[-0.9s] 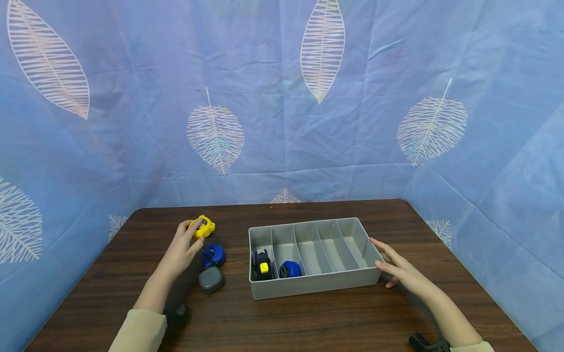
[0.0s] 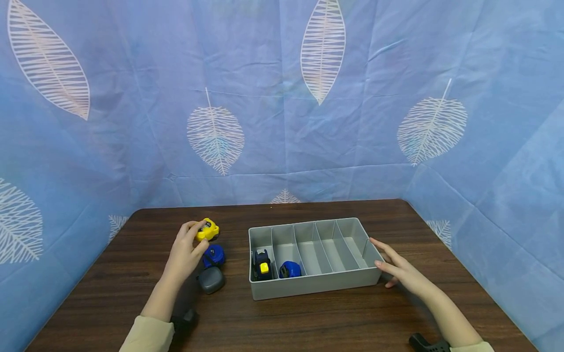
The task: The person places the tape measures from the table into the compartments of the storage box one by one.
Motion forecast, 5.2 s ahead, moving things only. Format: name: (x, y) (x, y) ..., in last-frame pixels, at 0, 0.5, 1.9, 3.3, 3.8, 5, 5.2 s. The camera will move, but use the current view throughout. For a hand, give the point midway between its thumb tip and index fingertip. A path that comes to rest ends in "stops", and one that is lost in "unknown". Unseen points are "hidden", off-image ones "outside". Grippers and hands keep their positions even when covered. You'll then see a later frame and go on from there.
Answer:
yellow tape measure: (208, 230) (211, 229) (227, 230) (249, 227) (255, 229) (273, 227) (277, 227)
left hand: (212, 229) (216, 229) (234, 232) (255, 230) (260, 230) (280, 228) (283, 228)

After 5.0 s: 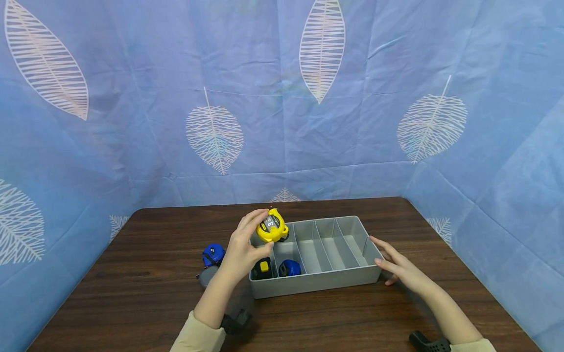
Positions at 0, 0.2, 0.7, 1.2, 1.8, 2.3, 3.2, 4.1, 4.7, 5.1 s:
yellow tape measure: (272, 226) (276, 226) (285, 227) (293, 230) (302, 235) (306, 241) (313, 251) (316, 260) (316, 264) (317, 269)
left hand: (279, 227) (282, 227) (291, 228) (300, 231) (308, 236) (313, 242) (321, 252) (326, 260) (327, 264) (323, 268)

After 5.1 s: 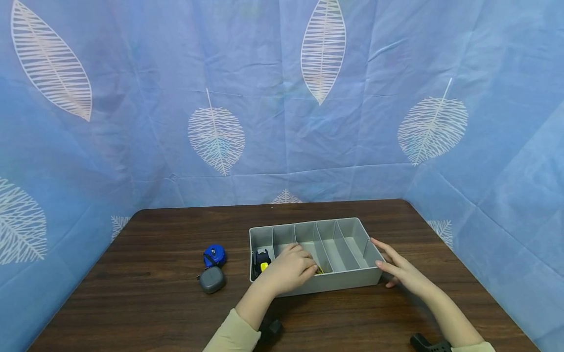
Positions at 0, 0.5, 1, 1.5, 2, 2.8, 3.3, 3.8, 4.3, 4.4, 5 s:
left hand: (324, 269) (325, 269) (325, 269) (324, 268) (320, 264) (312, 261) (300, 258) (289, 257) (276, 257) (273, 258) (257, 256)

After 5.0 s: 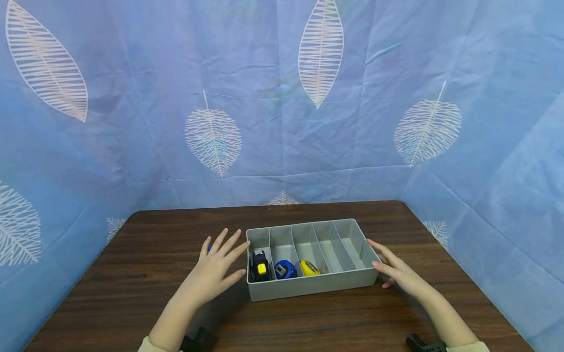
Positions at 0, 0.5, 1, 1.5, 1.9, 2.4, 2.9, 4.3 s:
left hand: (254, 257) (243, 257) (232, 261) (223, 263) (220, 266) (214, 272) (215, 279) (217, 281)

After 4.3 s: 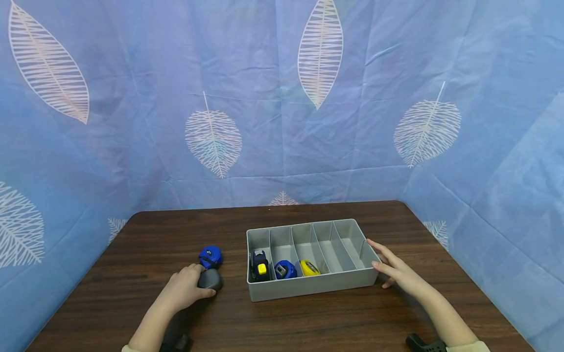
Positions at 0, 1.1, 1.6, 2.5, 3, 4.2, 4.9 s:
gray square tape measure: (210, 281) (211, 281) (210, 278) (209, 267) (209, 261) (221, 245) (231, 239)
left hand: (217, 281) (219, 283) (220, 279) (219, 267) (220, 261) (232, 245) (242, 240)

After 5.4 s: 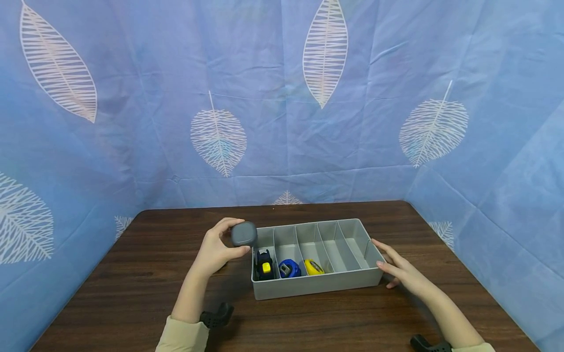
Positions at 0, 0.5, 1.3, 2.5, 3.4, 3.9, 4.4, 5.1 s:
gray square tape measure: (244, 234) (251, 230) (272, 233) (294, 236) (307, 238) (317, 241) (329, 246) (336, 251)
left hand: (254, 235) (261, 230) (282, 232) (305, 234) (319, 239) (327, 242) (339, 246) (348, 251)

